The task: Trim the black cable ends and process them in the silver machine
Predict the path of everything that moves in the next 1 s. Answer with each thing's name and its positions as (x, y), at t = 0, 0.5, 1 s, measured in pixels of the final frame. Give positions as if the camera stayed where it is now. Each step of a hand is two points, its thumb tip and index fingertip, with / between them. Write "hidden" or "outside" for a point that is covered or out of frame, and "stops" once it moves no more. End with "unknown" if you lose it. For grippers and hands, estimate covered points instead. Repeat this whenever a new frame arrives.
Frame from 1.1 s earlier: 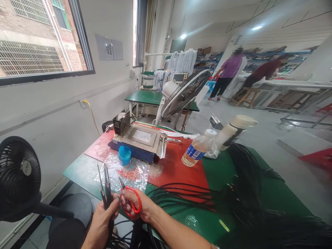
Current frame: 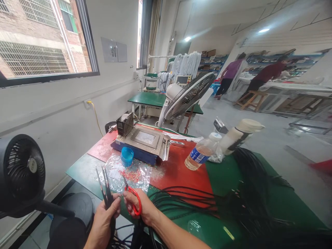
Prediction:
red-handled scissors: (132, 197) (131, 197) (120, 213)
bundle of black cables: (109, 204) (109, 205) (108, 211)
single black cable: (148, 230) (148, 231) (140, 242)
right hand: (123, 192)/(126, 204) (121, 196)/(126, 203) (120, 218)/(117, 218)

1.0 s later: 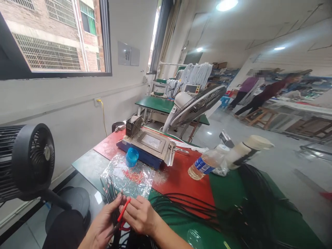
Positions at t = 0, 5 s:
red-handled scissors: (124, 209) (159, 140)
single black cable: (143, 239) (150, 178)
right hand: (124, 213)/(121, 213) (155, 139)/(155, 141)

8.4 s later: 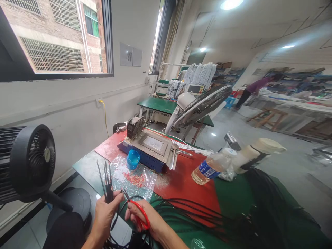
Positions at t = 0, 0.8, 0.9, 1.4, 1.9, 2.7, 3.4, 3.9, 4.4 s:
red-handled scissors: (137, 210) (143, 203) (137, 210) (166, 206) (153, 208) (138, 210) (141, 208) (144, 202) (143, 204)
bundle of black cables: hidden (112, 200) (112, 200) (111, 209) (108, 203) (111, 201) (116, 199) (120, 205) (122, 207)
single black cable: (115, 220) (121, 221) (122, 221) (139, 204) hidden hidden hidden hidden hidden
single black cable: hidden hidden hidden hidden hidden (148, 233) (151, 233) (154, 239) (154, 242)
right hand: (129, 200)/(125, 221) (134, 196)/(136, 203) (126, 207)/(130, 211) (152, 196)/(154, 201) unknown

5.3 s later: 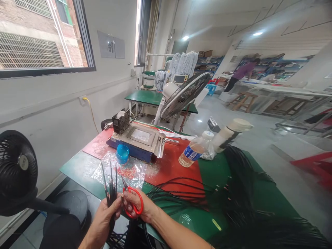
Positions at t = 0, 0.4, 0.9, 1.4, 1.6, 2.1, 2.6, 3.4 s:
left hand: (122, 197)/(124, 203) (122, 194)/(125, 204) (122, 196)/(124, 203) (123, 195)/(126, 205) (123, 195)/(125, 206) (122, 194)/(124, 205) (123, 196)/(125, 205) (120, 195)/(119, 193)
right hand: (124, 191)/(125, 204) (124, 191)/(126, 205) (124, 191)/(126, 205) (124, 190)/(126, 206) (124, 191)/(125, 205) (123, 195)/(123, 204) (124, 191)/(125, 205) (120, 200)/(123, 202)

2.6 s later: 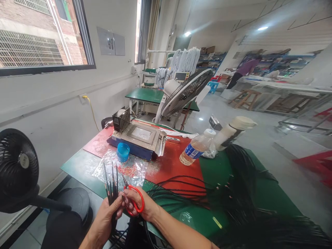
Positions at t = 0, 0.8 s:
left hand: (123, 194)/(126, 204) (121, 193)/(120, 191)
right hand: (125, 189)/(126, 203) (121, 198)/(124, 200)

